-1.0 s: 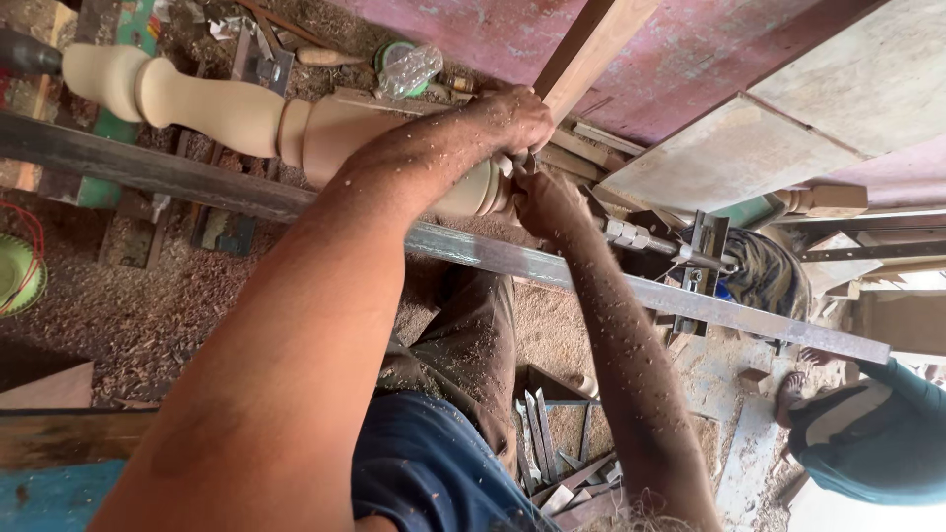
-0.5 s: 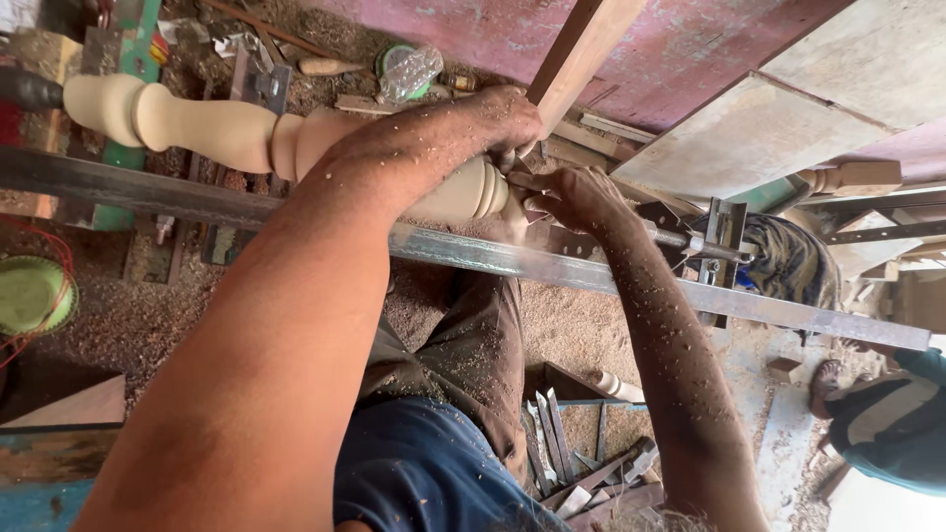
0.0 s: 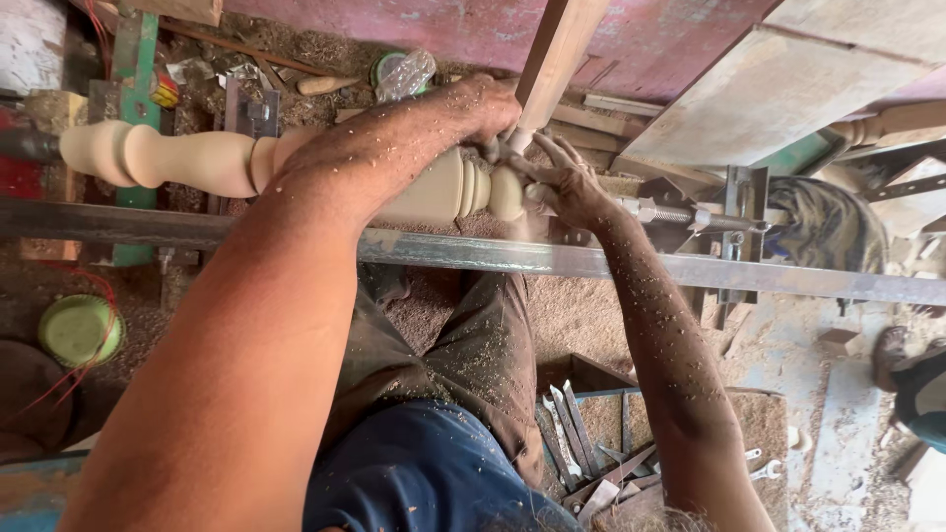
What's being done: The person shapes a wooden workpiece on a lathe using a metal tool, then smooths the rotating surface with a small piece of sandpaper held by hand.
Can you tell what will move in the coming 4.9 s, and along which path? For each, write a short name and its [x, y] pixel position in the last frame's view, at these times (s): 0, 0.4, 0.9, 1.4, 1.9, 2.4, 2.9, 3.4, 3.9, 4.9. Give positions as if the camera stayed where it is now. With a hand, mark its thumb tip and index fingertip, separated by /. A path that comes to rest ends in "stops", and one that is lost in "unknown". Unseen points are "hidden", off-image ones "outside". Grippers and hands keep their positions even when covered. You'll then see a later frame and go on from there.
flat metal turning tool: hidden hidden hidden hidden hidden [538, 155] [513, 177] [511, 171] [518, 170] [524, 167]
left hand: [489, 165]/[496, 140] [495, 155]/[500, 140] [485, 135]/[483, 130] [499, 148]/[496, 137] [496, 131]/[485, 135] [516, 130]/[510, 139] [510, 135]/[495, 136] [503, 141]/[503, 146] [494, 139]/[506, 145] [516, 153]/[496, 166]
right hand: [526, 193]/[508, 166] [507, 181]/[499, 177] [488, 197]/[484, 160] [524, 183]/[517, 162] [487, 208]/[485, 165] [526, 196]/[531, 162] [524, 222]/[512, 164] [526, 195]/[521, 177] [528, 200]/[526, 158] [524, 184]/[522, 160]

